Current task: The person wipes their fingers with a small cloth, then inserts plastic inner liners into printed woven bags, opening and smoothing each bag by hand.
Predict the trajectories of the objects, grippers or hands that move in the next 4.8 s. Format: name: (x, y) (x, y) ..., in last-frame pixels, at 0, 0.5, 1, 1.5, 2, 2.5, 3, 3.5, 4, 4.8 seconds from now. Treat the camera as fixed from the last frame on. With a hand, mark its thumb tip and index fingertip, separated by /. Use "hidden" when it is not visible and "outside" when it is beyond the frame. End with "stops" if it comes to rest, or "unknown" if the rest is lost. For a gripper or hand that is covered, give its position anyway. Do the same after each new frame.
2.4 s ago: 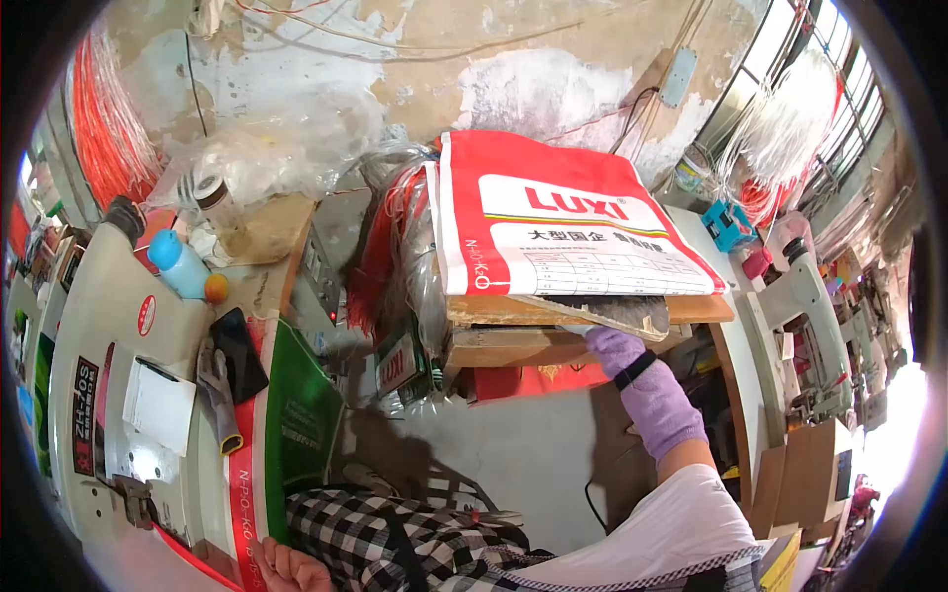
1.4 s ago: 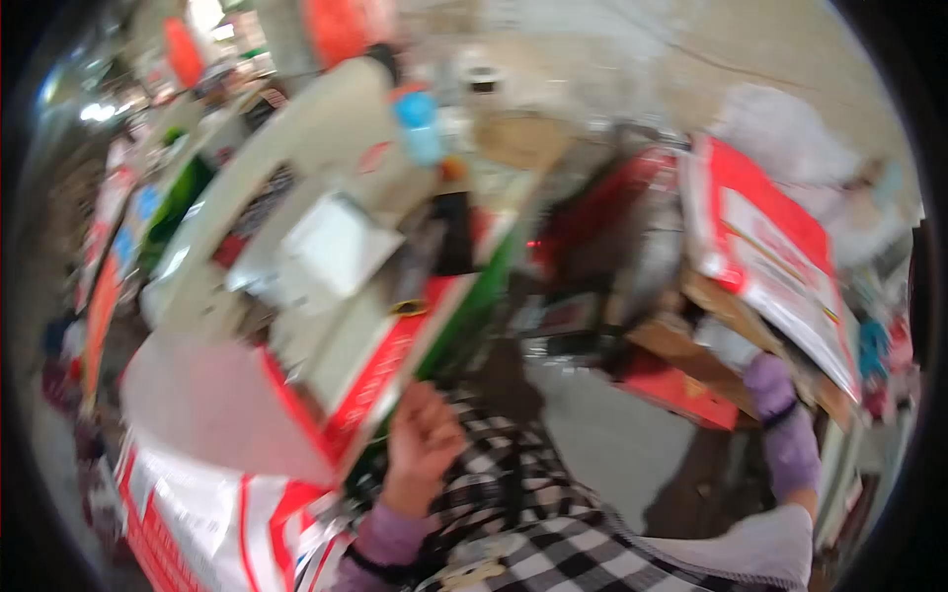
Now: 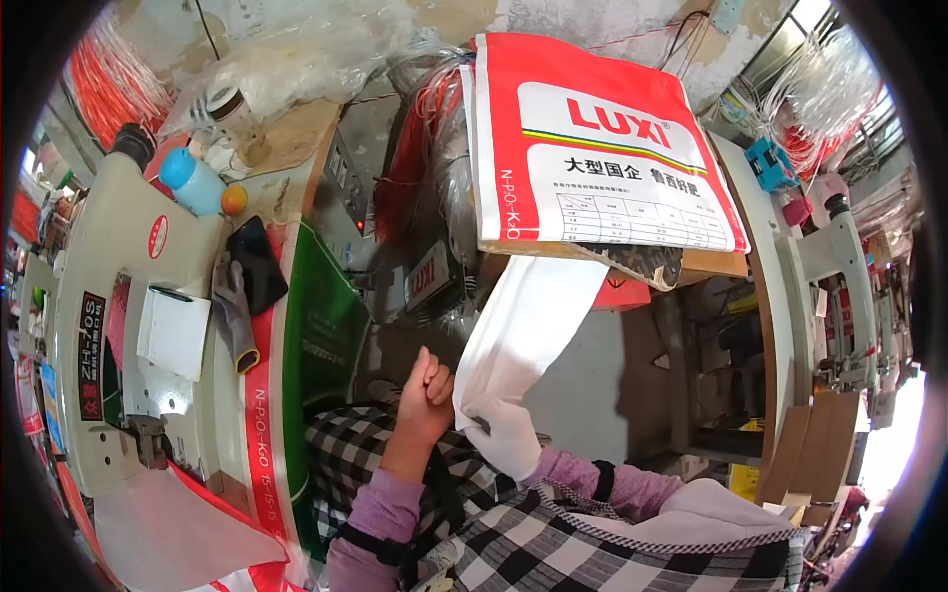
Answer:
white tissue cloth: (526, 329) (515, 332) (512, 403) (382, 446) (287, 505) (282, 523) (298, 505) (292, 508) (277, 527) (275, 511)
left hand: (421, 343)/(425, 373) (447, 333)/(453, 362) (486, 374)/(504, 374) (347, 391)/(371, 406) (245, 480)/(272, 503) (272, 487)/(283, 470) (276, 495)/(285, 479) (266, 498)/(276, 494) (251, 518)/(261, 521) (253, 516)/(266, 484)
right hand: (465, 416)/(468, 405) (543, 307)/(522, 311) (533, 277)/(532, 281) (381, 425)/(380, 409) (269, 491)/(264, 474) (282, 509)/(259, 497) (283, 495)/(264, 483) (296, 486)/(277, 479) (302, 490)/(286, 487) (282, 517)/(258, 493)

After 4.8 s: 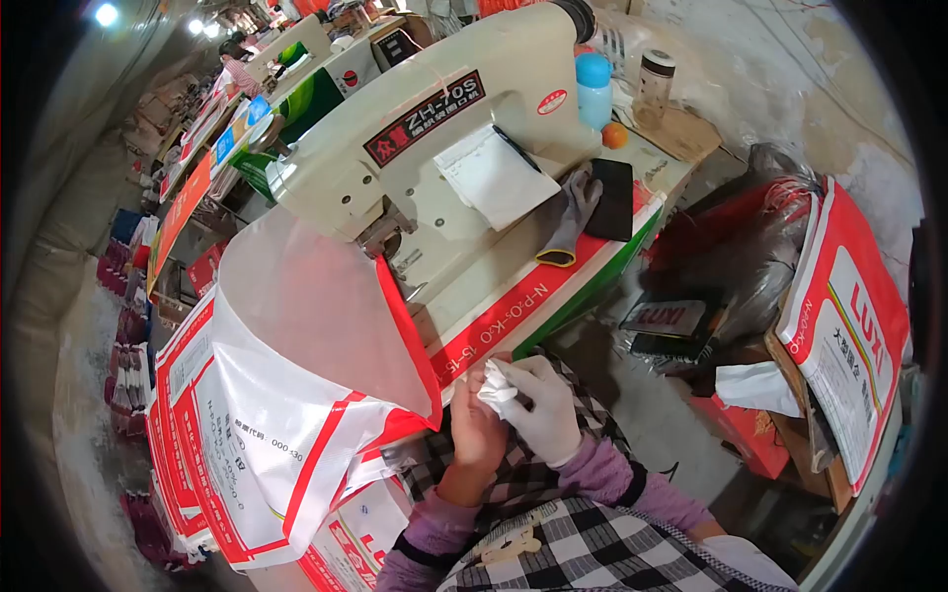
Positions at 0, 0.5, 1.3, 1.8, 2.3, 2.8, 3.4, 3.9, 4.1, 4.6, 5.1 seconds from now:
white tissue cloth: (496, 388) (502, 389) (499, 405) (494, 403) (482, 410) (490, 421) (452, 518) (323, 571) (281, 556) (260, 538) (272, 568)
white and red LUXI woven bag: (259, 414) (259, 414) (259, 414) (259, 414) (259, 414) (259, 414) (259, 414) (284, 399) (282, 382) (237, 336) (239, 346)
left hand: (456, 372)/(501, 359) (457, 371)/(472, 383) (463, 378)/(483, 380) (478, 376)/(495, 376) (465, 380)/(491, 371) (481, 388)/(485, 392) (462, 499)/(456, 502) (298, 554)/(301, 544) (270, 544)/(266, 530) (237, 522)/(243, 512) (252, 564)/(258, 561)
right hand: (496, 397)/(497, 361) (507, 390)/(499, 368) (505, 403)/(493, 382) (499, 403)/(489, 386) (492, 414)/(478, 394) (486, 421)/(485, 410) (446, 431)/(436, 416) (474, 421)/(469, 415) (442, 427)/(443, 421) (326, 451)/(316, 428) (284, 466)/(303, 457)

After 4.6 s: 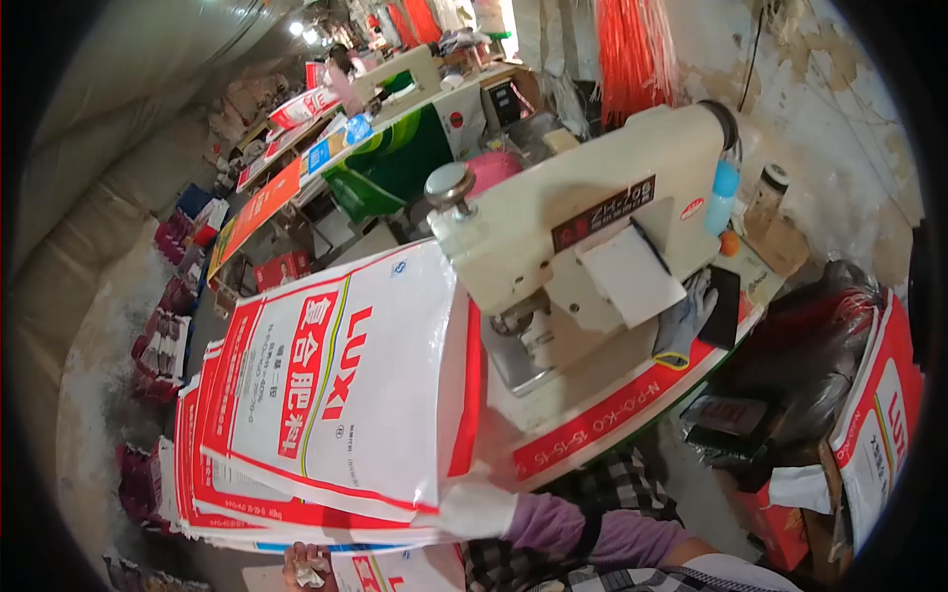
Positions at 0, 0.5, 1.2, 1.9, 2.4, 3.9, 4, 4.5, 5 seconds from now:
white tissue cloth: (308, 574) outside outside outside (421, 513) (435, 430) hidden hidden hidden
white and red LUXI woven bag: (341, 377) (341, 389) (323, 432) (330, 440) (330, 438) (334, 433) (333, 431) stops
left hand: (285, 554)/(294, 546) outside outside/(289, 590) outside (418, 491)/(421, 486) (435, 404)/(436, 403) (426, 384)/(427, 384) (412, 430)/(413, 431) (429, 415)/(427, 416)
right hand: (423, 513)/(413, 488) (376, 523)/(396, 516) outside/(351, 591) (450, 486)/(426, 476) (449, 402)/(441, 394) (454, 393)/(451, 393) (455, 389)/(453, 389) (486, 410)/(481, 399) (491, 433)/(481, 424)

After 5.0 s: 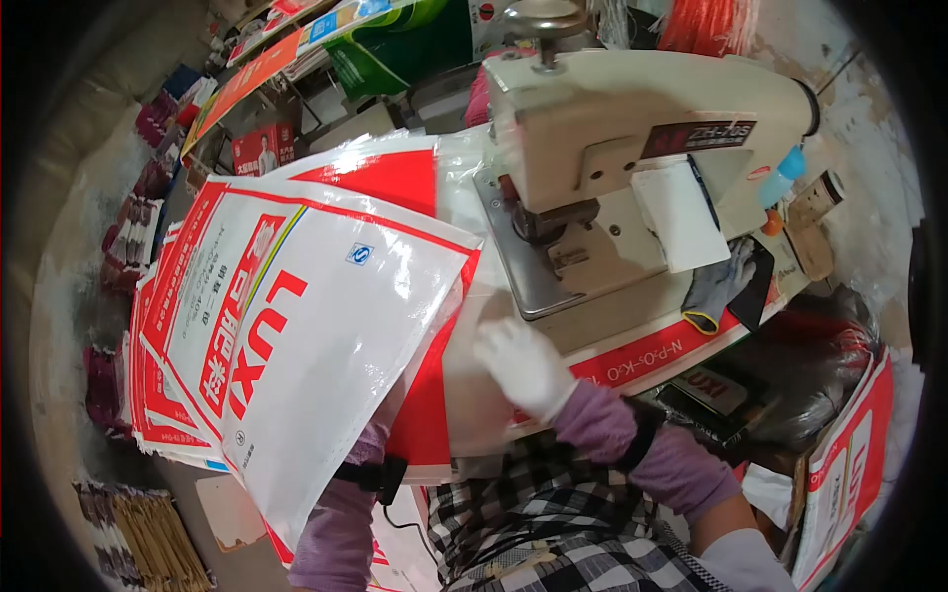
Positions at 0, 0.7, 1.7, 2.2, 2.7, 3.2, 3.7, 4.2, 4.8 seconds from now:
white tissue cloth: hidden (429, 226) (498, 275) (502, 269) (536, 327) (580, 365) (585, 370) (551, 285) (531, 297)
white and red LUXI woven bag: (289, 326) (276, 327) (346, 348) (339, 356) (366, 347) (375, 361) (369, 365) (350, 344) (340, 347)
left hand: (420, 326)/(416, 327) (450, 227)/(437, 228) (502, 272)/(499, 249) (505, 239)/(499, 236) (543, 332)/(514, 306) (579, 383)/(552, 357) (591, 401)/(578, 384) (567, 297)/(552, 290) (529, 306)/(529, 302)
right hand: (493, 361)/(481, 346) (433, 438)/(414, 426) (568, 426)/(551, 414) (558, 443)/(543, 430) (556, 449)/(539, 437) (607, 359)/(617, 347) (610, 366)/(611, 345) (564, 367)/(571, 341) (549, 401)/(555, 373)

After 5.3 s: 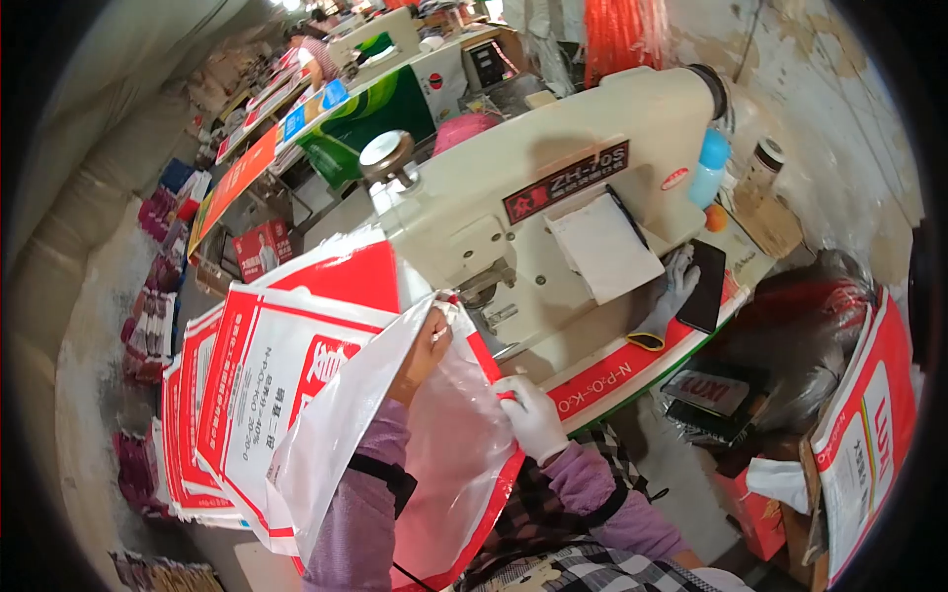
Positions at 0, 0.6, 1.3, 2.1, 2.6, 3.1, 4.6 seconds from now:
white tissue cloth: (441, 329) (436, 301) (461, 363) (486, 388) (416, 579) (271, 469) (325, 376)
white and red LUXI woven bag: (326, 414) (309, 402) (336, 425) (348, 432) (334, 445) (305, 355) (322, 436)
left hand: (446, 331)/(434, 328) (450, 309)/(437, 305) (470, 371)/(466, 372) (477, 373)/(487, 366) outside (273, 474)/(267, 476) (329, 379)/(327, 379)
right hand: (505, 396)/(500, 385) (494, 376)/(486, 368) (510, 501)/(500, 495) (505, 510)/(487, 502) (538, 500)/(528, 490) (407, 453)/(412, 436) (465, 388)/(452, 370)

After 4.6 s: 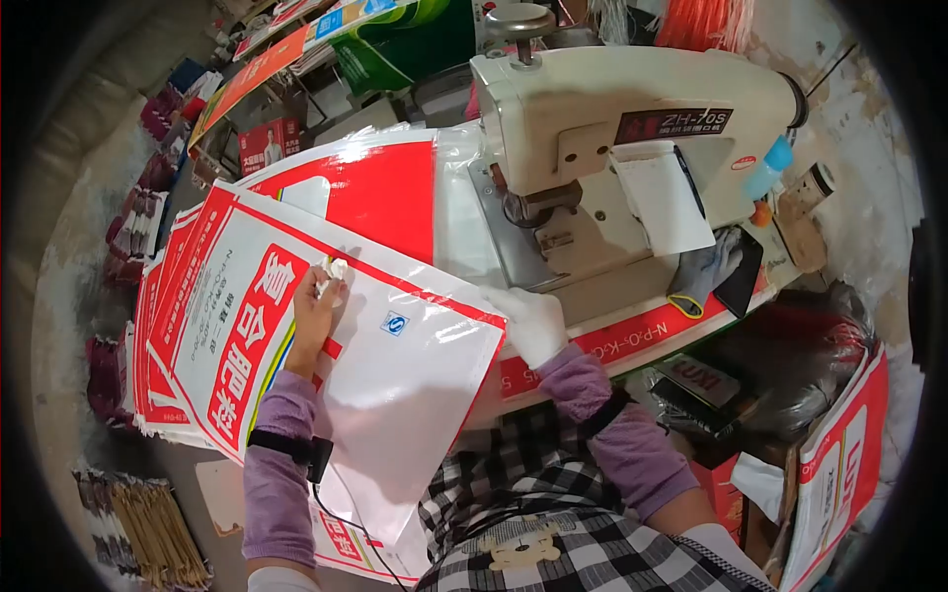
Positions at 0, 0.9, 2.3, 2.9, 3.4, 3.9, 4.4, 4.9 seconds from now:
white tissue cloth: (332, 275) (308, 515) (421, 590) (322, 531) (451, 437) (437, 468) (467, 469) (467, 468)
white and red LUXI woven bag: (311, 348) (296, 365) (331, 512) stops
left hand: (336, 280)/(333, 279) (297, 515)/(295, 502) (416, 589)/(416, 589) (316, 527)/(319, 513) (433, 426)/(447, 421) (411, 456)/(428, 446) (467, 474)/(450, 466) (420, 431)/(438, 461)
right hand: (499, 312)/(488, 290) (503, 407)/(482, 385) (416, 408)/(408, 403) (384, 518)/(371, 510) (531, 429)/(537, 391) (478, 471)/(472, 431) (469, 490)/(463, 449) (475, 458)/(466, 443)

